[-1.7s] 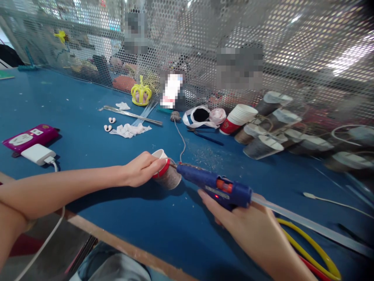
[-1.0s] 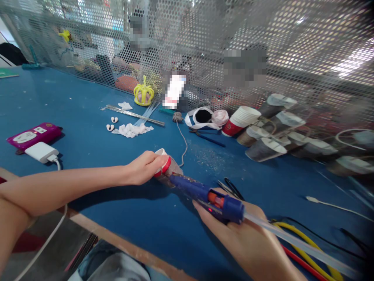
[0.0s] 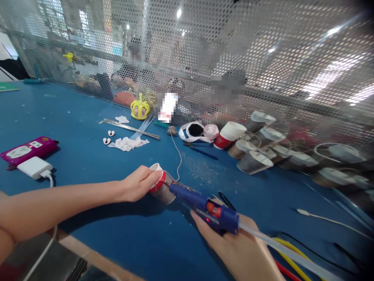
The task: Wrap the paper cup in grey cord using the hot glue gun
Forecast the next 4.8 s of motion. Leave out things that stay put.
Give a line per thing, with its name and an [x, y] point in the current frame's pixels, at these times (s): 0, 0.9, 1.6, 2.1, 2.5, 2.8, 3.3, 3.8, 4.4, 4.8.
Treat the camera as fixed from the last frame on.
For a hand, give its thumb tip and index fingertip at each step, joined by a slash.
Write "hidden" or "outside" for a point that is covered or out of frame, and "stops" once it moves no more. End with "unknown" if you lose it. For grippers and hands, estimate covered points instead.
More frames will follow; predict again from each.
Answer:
cord-wrapped red and white paper cup: [161, 185] [163, 186] [162, 184] [167, 183] [170, 194] [171, 203] [167, 199] [169, 205] [170, 207] [169, 208]
blue hot glue gun: [209, 209] [205, 199] [235, 174] [235, 184] stops
left hand: [162, 171]/[157, 191] [162, 172]/[149, 187] [160, 167]/[155, 186] [159, 171]/[144, 186] [162, 177]/[145, 193] [166, 184]/[149, 200] [167, 177]/[155, 196] [167, 183]/[150, 200] [165, 189]/[147, 203] [164, 189]/[144, 205]
right hand: [201, 205]/[197, 220] [199, 197]/[198, 210] [227, 173]/[231, 183] [191, 170]/[177, 192] [184, 166]/[165, 166] [171, 182]/[167, 182] [185, 175]/[183, 183] [180, 175]/[179, 182] [174, 179]/[176, 189] [173, 180]/[175, 190]

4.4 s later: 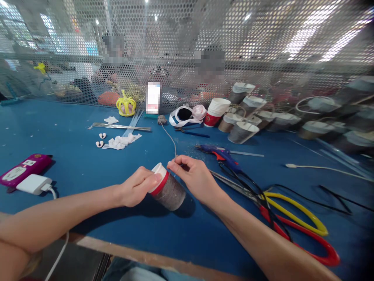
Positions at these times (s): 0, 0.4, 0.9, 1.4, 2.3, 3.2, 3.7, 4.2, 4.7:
cord-wrapped red and white paper cup: [168, 189] [167, 190] [168, 189] [167, 189] [165, 182] [161, 176] [160, 175] stops
blue hot glue gun: [220, 155] [220, 155] [220, 155] [220, 155] [220, 155] [221, 153] [231, 139] [205, 177] [197, 184]
left hand: [160, 174]/[147, 190] [160, 174]/[145, 193] [161, 176]/[146, 189] [161, 177]/[145, 188] [168, 174]/[161, 183] [162, 164]/[153, 180] [160, 161]/[152, 176] [158, 159]/[159, 177] [159, 161]/[164, 175]
right hand: [168, 163]/[172, 172] [167, 165]/[171, 173] [167, 164]/[171, 174] [164, 164]/[168, 174] [161, 200]/[155, 165] [225, 162]/[230, 165] [217, 151]/[221, 155] [195, 185]/[195, 189] [192, 185]/[190, 192]

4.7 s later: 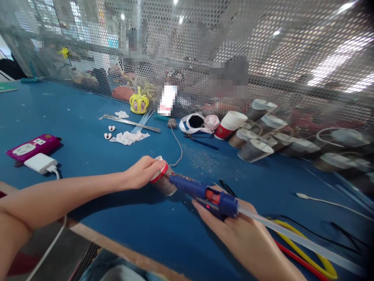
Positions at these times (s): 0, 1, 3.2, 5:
blue hot glue gun: [208, 197] [208, 198] [216, 189] [213, 198]
left hand: [166, 163]/[169, 179] [165, 164]/[168, 179] [164, 166]/[155, 184] [164, 165]/[165, 183]
right hand: [199, 195]/[195, 203] [199, 200]/[199, 207] [205, 195]/[203, 200] [208, 201]/[195, 203]

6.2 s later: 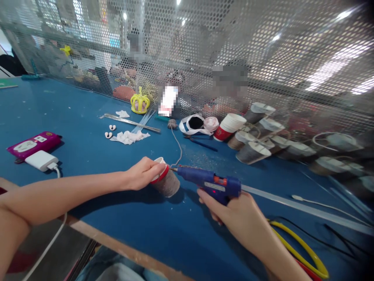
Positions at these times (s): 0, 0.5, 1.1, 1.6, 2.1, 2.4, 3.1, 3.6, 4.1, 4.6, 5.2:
cord-wrapped red and white paper cup: [165, 179] [165, 179] [167, 181] [170, 190] [174, 194] [172, 195] [168, 187] [170, 192] [170, 192] [171, 192] [177, 175]
blue hot glue gun: [213, 184] [236, 158] [229, 169] stops
grey cord: [179, 148] [179, 148] [179, 148] [171, 151] [171, 148] [174, 147] [173, 148] [169, 151] [170, 149] [170, 146] [172, 138]
left hand: [164, 164]/[156, 182] [164, 165]/[153, 179] [165, 169]/[149, 179] [168, 177]/[150, 187] [167, 191]/[152, 197] [168, 187]/[153, 195] [172, 166]/[157, 180] [171, 172]/[156, 187] [168, 174]/[150, 187] [168, 179]/[151, 190] [158, 154]/[161, 157]
right hand: [197, 189]/[203, 200] [225, 162]/[230, 171] [188, 159]/[179, 175] [179, 163]/[172, 172] [183, 162]/[163, 175] [175, 174]/[172, 172] [181, 171]/[182, 173] [178, 169]/[178, 173] [176, 170]/[176, 173] [178, 170]/[176, 177] [188, 163]/[184, 166]

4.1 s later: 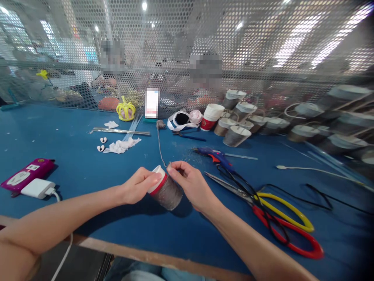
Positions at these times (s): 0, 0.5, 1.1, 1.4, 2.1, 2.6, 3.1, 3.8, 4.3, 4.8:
cord-wrapped red and white paper cup: [166, 190] [167, 190] [171, 173] [166, 172] [168, 163] [165, 166] [166, 176] [166, 177] [165, 174] [162, 172]
blue hot glue gun: [217, 157] [217, 157] [217, 157] [217, 157] [217, 157] [217, 157] [217, 157] [217, 157] [218, 157] [217, 144]
grey cord: [160, 150] [159, 147] [161, 139] [161, 139] [161, 139] [172, 139] [174, 141] stops
left hand: [160, 174]/[147, 189] [162, 178]/[148, 192] [151, 157]/[155, 159] [153, 161]/[156, 162] [169, 166]/[159, 145] [171, 175]/[168, 168] [169, 184]/[167, 177] [167, 175]/[163, 177] [165, 171]/[165, 173] [165, 170]/[163, 175]
right hand: [167, 168]/[169, 171] [169, 168]/[170, 174] [178, 160]/[176, 163] [175, 161]/[174, 164] [180, 151]/[179, 155] [174, 157]/[175, 161] [172, 161]/[173, 166] [169, 164]/[170, 168] [221, 153]/[223, 156] [215, 153]/[219, 149]

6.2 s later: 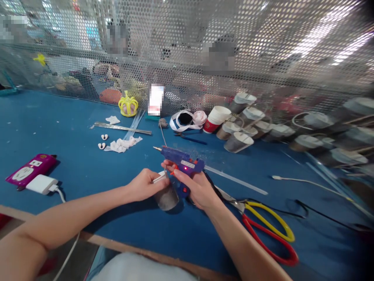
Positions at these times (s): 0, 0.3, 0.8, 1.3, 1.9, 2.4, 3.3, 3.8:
cord-wrapped red and white paper cup: [165, 192] [164, 192] [161, 192] [158, 195] [157, 171] stops
blue hot glue gun: [185, 163] [188, 161] [189, 160] [190, 158] [191, 176] [187, 182] [185, 184] [185, 185]
left hand: [169, 181]/[152, 188] [168, 177]/[154, 188] [167, 176]/[156, 188] [167, 175]/[155, 185] [157, 163]/[149, 174] [155, 160]/[153, 172] stops
right hand: [176, 170]/[172, 164] [178, 167]/[174, 159] [177, 166]/[173, 158] [179, 164]/[176, 158] [182, 182]/[186, 193] [181, 184]/[181, 190] [178, 190]/[185, 195] [179, 189]/[185, 196]

